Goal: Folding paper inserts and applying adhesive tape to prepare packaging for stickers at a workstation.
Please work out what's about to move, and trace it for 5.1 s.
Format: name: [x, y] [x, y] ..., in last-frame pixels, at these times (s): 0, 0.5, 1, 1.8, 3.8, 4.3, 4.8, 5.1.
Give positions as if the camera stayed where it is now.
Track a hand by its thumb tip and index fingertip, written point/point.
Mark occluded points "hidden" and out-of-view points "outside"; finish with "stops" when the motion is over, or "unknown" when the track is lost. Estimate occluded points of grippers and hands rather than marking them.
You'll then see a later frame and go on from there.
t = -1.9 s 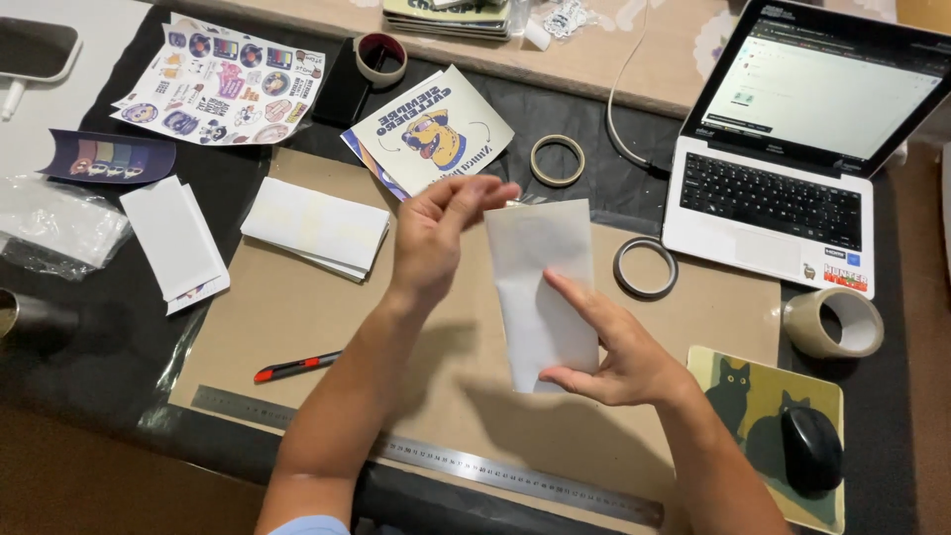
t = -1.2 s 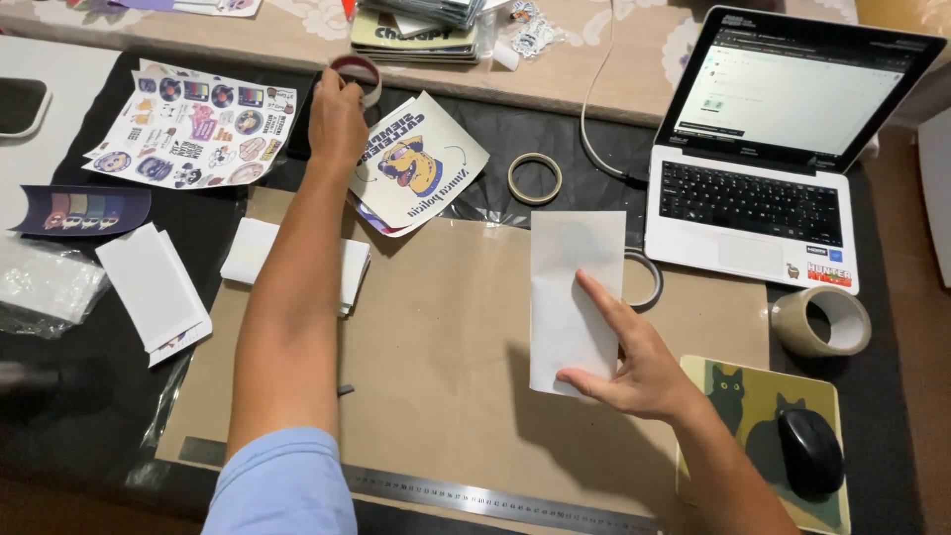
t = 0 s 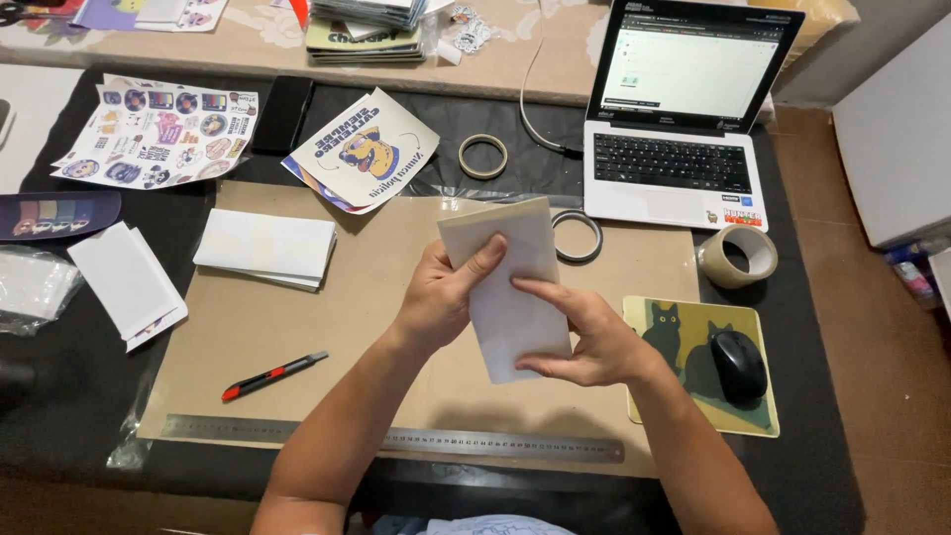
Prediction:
folded white paper with yellow inside: [508, 290] [489, 264] [419, 327] [465, 353] hidden [441, 335] [506, 302] [535, 324]
masking tape roll with red core: hidden [528, 330] [528, 330] [540, 320] hidden [470, 250] [530, 225] [530, 225]
strip of masking tape: hidden hidden hidden hidden hidden hidden [595, 322] [595, 293]
left hand: [498, 237]/[516, 246] [485, 244]/[499, 247] [419, 314]/[458, 324] [486, 361]/[514, 375] unknown
right hand: [525, 364]/[516, 281] [508, 310]/[500, 296] [539, 372]/[530, 279] [560, 375]/[571, 280] unknown

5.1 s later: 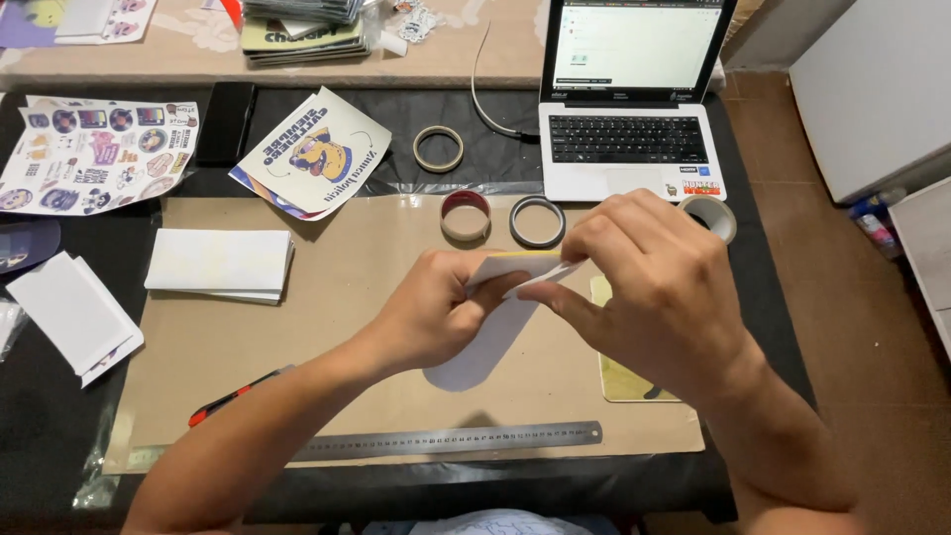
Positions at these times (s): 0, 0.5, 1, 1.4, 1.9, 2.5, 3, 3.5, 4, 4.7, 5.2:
folded white paper with yellow inside: [490, 315] [501, 318] [522, 314] [543, 306] [540, 320] [510, 320] [495, 305] [496, 313] [548, 336] [496, 269] [472, 235]
strip of masking tape: [538, 279] [560, 269] [578, 300] [590, 295] [589, 294] [595, 323] [584, 329] hidden hidden hidden hidden
left hand: [509, 286]/[527, 293] [525, 299]/[557, 286] [526, 304]/[561, 295] [522, 308]/[568, 288] [513, 312]/[567, 294] [524, 316]/[585, 297] [546, 340]/[589, 297] [544, 331]/[580, 275] [516, 300]/[577, 273] [497, 209]/[498, 225] [441, 171]/[453, 177]
right hand: [512, 283]/[578, 259] [517, 272]/[588, 253] [542, 286]/[584, 222] [558, 309]/[582, 242] [572, 319]/[618, 254] [586, 334]/[609, 337] [575, 345]/[588, 340] [592, 359]/[563, 344] [587, 332]/[556, 319] [517, 306]/[536, 207] [516, 310]/[539, 221]

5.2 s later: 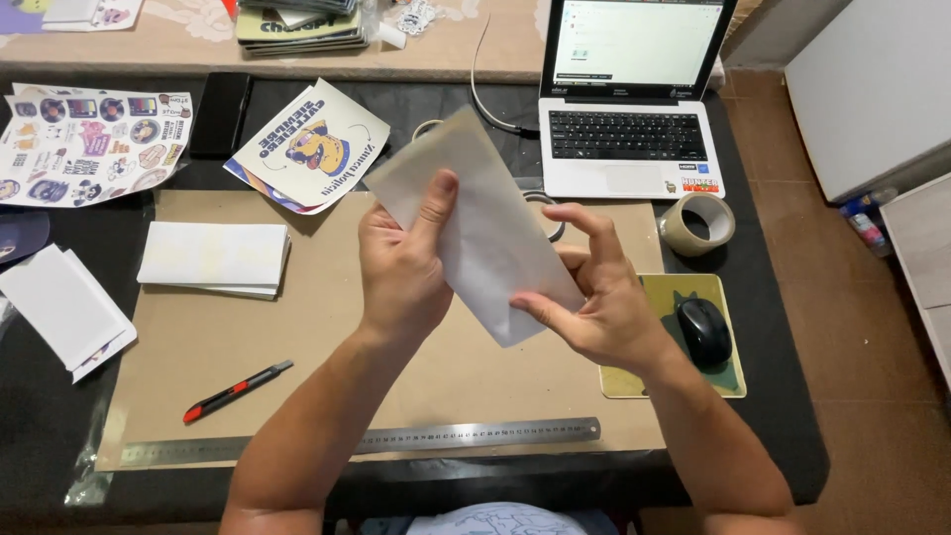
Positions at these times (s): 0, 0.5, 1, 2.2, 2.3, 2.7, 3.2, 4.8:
folded white paper with yellow inside: [475, 230] [468, 229] [468, 230] [329, 239] [342, 245] [424, 299] [475, 306] hidden
left hand: [445, 165]/[457, 171] [468, 211]/[469, 170] [487, 248]/[481, 207] [366, 231]/[348, 231] [379, 242]/[377, 242] [422, 288]/[436, 284] [435, 290]/[472, 281] unknown
right hand: [519, 306]/[543, 217] [531, 301]/[521, 254] [544, 288]/[537, 252] [539, 219]/[552, 205] [517, 233]/[519, 212] [482, 233]/[470, 232] [492, 222]/[489, 230] unknown

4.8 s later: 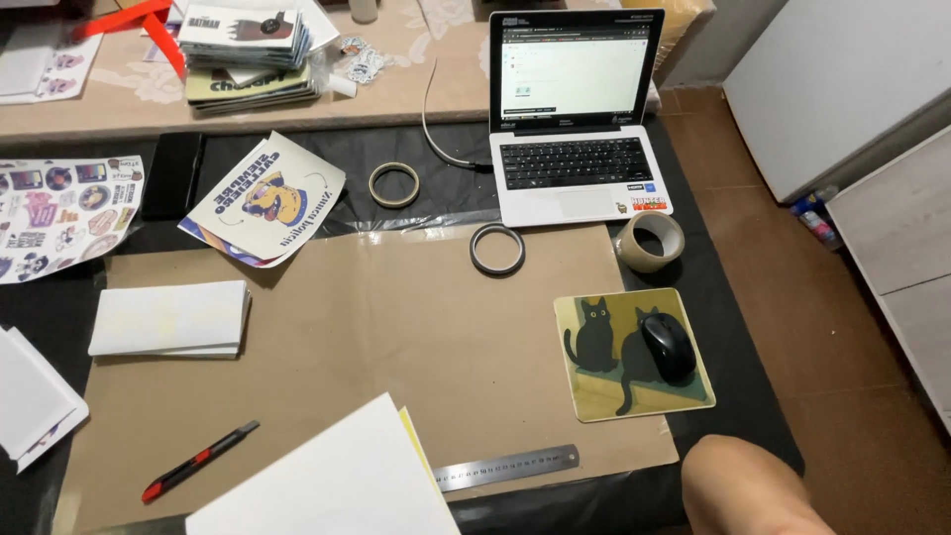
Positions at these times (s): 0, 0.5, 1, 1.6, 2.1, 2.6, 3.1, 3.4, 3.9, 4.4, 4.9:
folded white paper with yellow inside: hidden hidden [407, 334] [428, 316] [439, 328] [432, 338] [438, 337] [438, 343] [466, 363] [439, 320] [450, 298]
masking tape roll with red core: hidden hidden [374, 269] hidden hidden [401, 305] [401, 305] [401, 305] [401, 305] hidden hidden
strip of masking tape: hidden hidden [631, 529] [490, 330] [502, 312] [504, 314] [512, 312] [496, 317] hidden hidden hidden

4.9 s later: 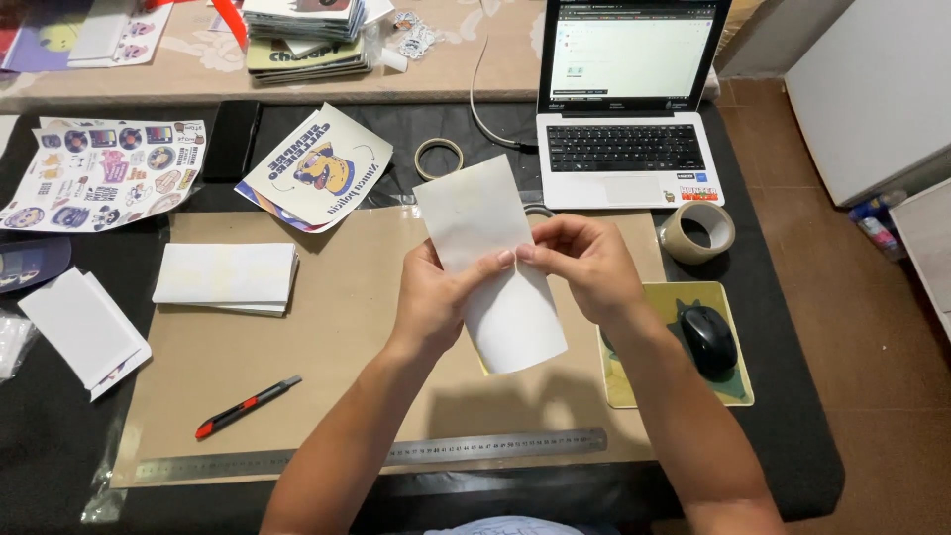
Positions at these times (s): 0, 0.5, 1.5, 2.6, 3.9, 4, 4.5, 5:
folded white paper with yellow inside: [490, 267] [467, 256] [456, 260] [381, 271] [350, 401] [329, 464] [391, 410] [435, 372]
masking tape roll with red core: hidden hidden hidden [450, 288] [399, 443] [405, 414] [420, 338] [429, 290]
left hand: [516, 252]/[492, 244] [485, 236]/[455, 237] [474, 242]/[442, 236] [402, 282]/[389, 254] [359, 480]/[378, 424] [306, 505]/[325, 459] unknown
right hand: [517, 253]/[521, 237] [535, 229]/[543, 211] [494, 272]/[501, 231] [475, 311]/[473, 270] [685, 501]/[676, 428] unknown

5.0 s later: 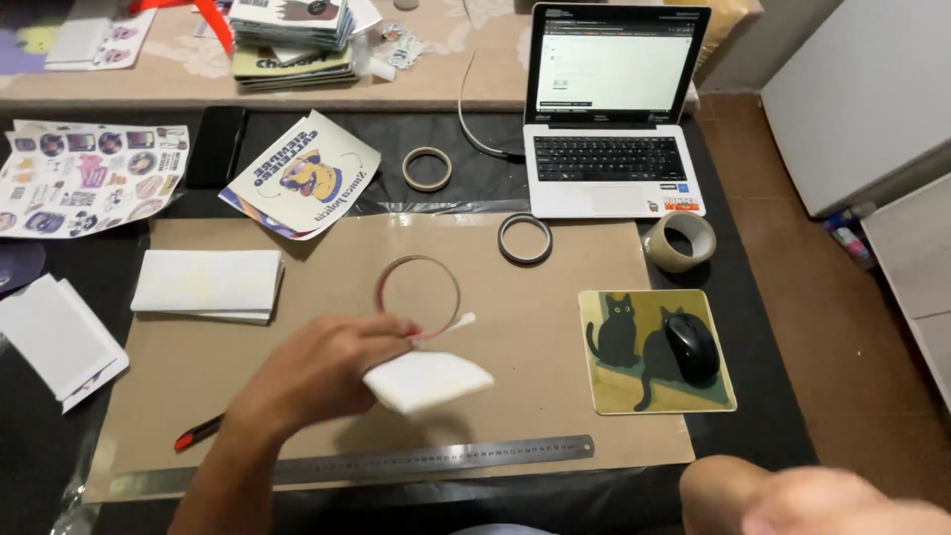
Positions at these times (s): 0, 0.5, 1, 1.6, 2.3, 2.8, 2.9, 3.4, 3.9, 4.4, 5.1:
folded white paper with yellow inside: [423, 379] [395, 243] [437, 255] [428, 246] [407, 261] [415, 271] [418, 271] [412, 247] [420, 238] [434, 242] [430, 248]
strip of masking tape: hidden [501, 370] [532, 291] [532, 282] [536, 277] [543, 270] [547, 269] [543, 273] [545, 274] hidden hidden
left hand: [381, 374]/[404, 364] [414, 245]/[405, 231] [436, 249]/[413, 228] [459, 256]/[436, 229] [461, 254]/[453, 257] [468, 263]/[459, 241] [470, 266]/[461, 243] [486, 261]/[459, 229] [492, 260]/[463, 222] [497, 261]/[476, 227] [501, 259]/[480, 230]
right hand: [756, 534]/outside [506, 360]/[539, 352] [503, 273]/[544, 271] [499, 263]/[552, 262] [519, 304]/[539, 270] [513, 269]/[552, 263] [509, 268]/[553, 263] [508, 274]/[546, 244] [525, 271]/[536, 243] [535, 279]/[533, 232] [529, 276]/[522, 263]

